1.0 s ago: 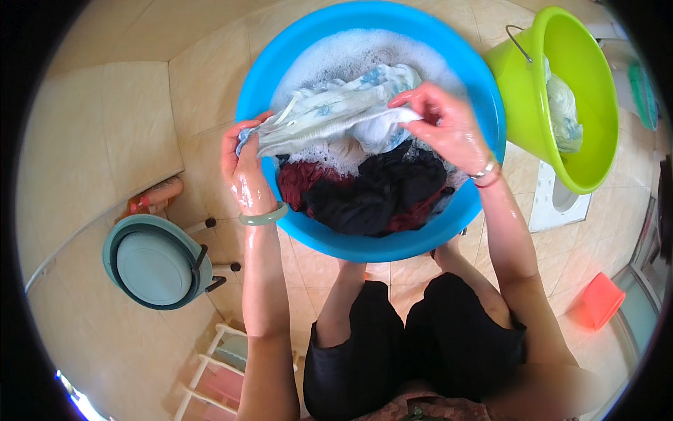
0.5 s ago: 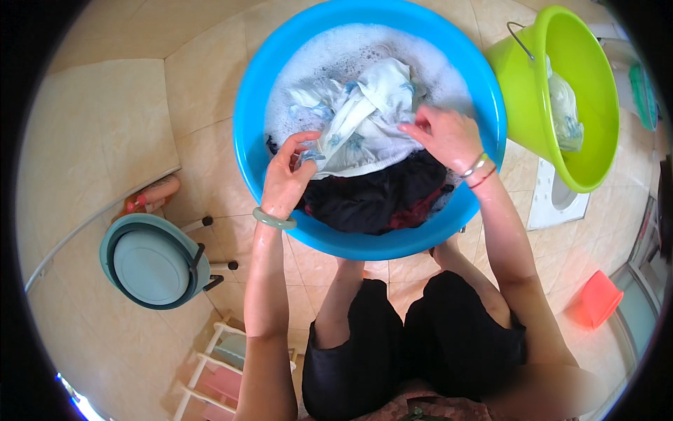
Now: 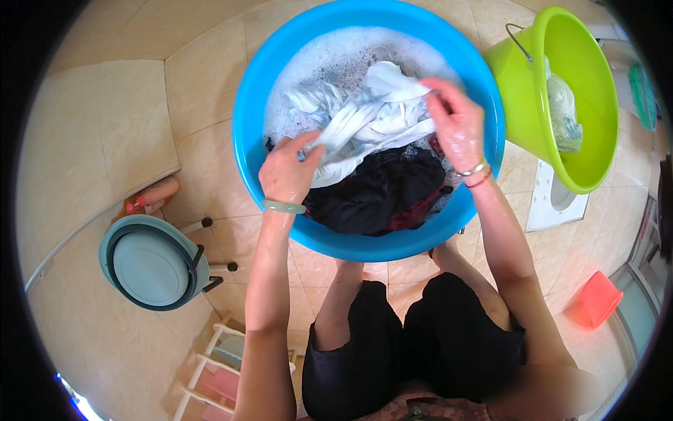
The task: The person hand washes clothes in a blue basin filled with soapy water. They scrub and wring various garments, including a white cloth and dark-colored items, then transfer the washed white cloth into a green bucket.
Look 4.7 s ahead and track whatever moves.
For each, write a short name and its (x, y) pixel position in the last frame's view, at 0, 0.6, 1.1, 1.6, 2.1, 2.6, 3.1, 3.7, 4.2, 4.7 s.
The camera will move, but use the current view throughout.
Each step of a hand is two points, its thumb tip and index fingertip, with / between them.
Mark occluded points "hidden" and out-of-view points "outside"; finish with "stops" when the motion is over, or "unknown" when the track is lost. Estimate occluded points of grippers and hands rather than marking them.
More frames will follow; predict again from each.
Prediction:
white garment with blue print: (366, 118) (379, 112) (339, 143) (326, 104) (352, 91) (356, 102) (360, 120) (373, 119) (360, 128) (376, 120)
left hand: (316, 145)/(312, 134) (327, 173)/(328, 140) (325, 170)/(314, 142) (182, 113)/(195, 100) (340, 108)/(341, 84) (341, 102)/(332, 82) (315, 98)/(332, 85) (328, 110)/(349, 107) (335, 119)/(350, 112) (335, 118)/(356, 114)
right hand: (426, 99)/(423, 87) (453, 96)/(446, 82) (377, 102)/(352, 72) (407, 78)/(386, 87) (390, 100)/(366, 89) (380, 91)/(374, 79) (307, 195)/(297, 159) (331, 145)/(341, 138) (348, 104)/(360, 107) (341, 147)/(350, 137)

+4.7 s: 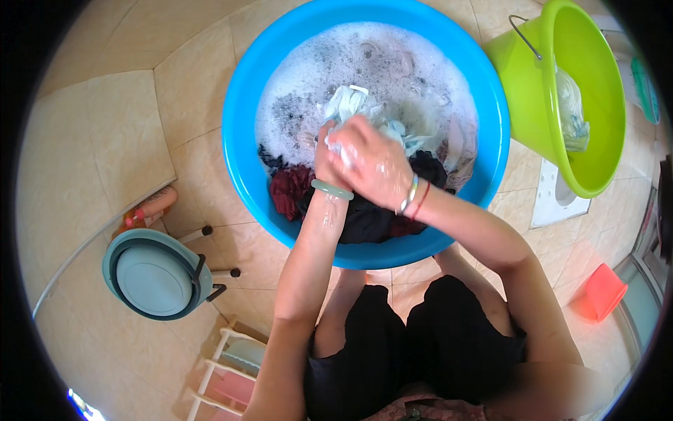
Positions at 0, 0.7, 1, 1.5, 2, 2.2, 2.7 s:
white garment with blue print: (370, 124) (364, 132) (359, 139) (352, 145) (339, 155) (322, 172) (352, 123)
left hand: (327, 123)/(349, 118) (345, 149)/(343, 129) (339, 130)/(352, 126) (312, 144)/(335, 128) (340, 195)/(314, 163) (301, 196)/(281, 165) (324, 124)/(329, 112)
right hand: (333, 156)/(342, 145) (317, 191)/(325, 179) (352, 114)/(360, 115) (369, 94)/(379, 96) (316, 213)/(318, 168) (347, 182)/(343, 144) (376, 141)/(371, 99)

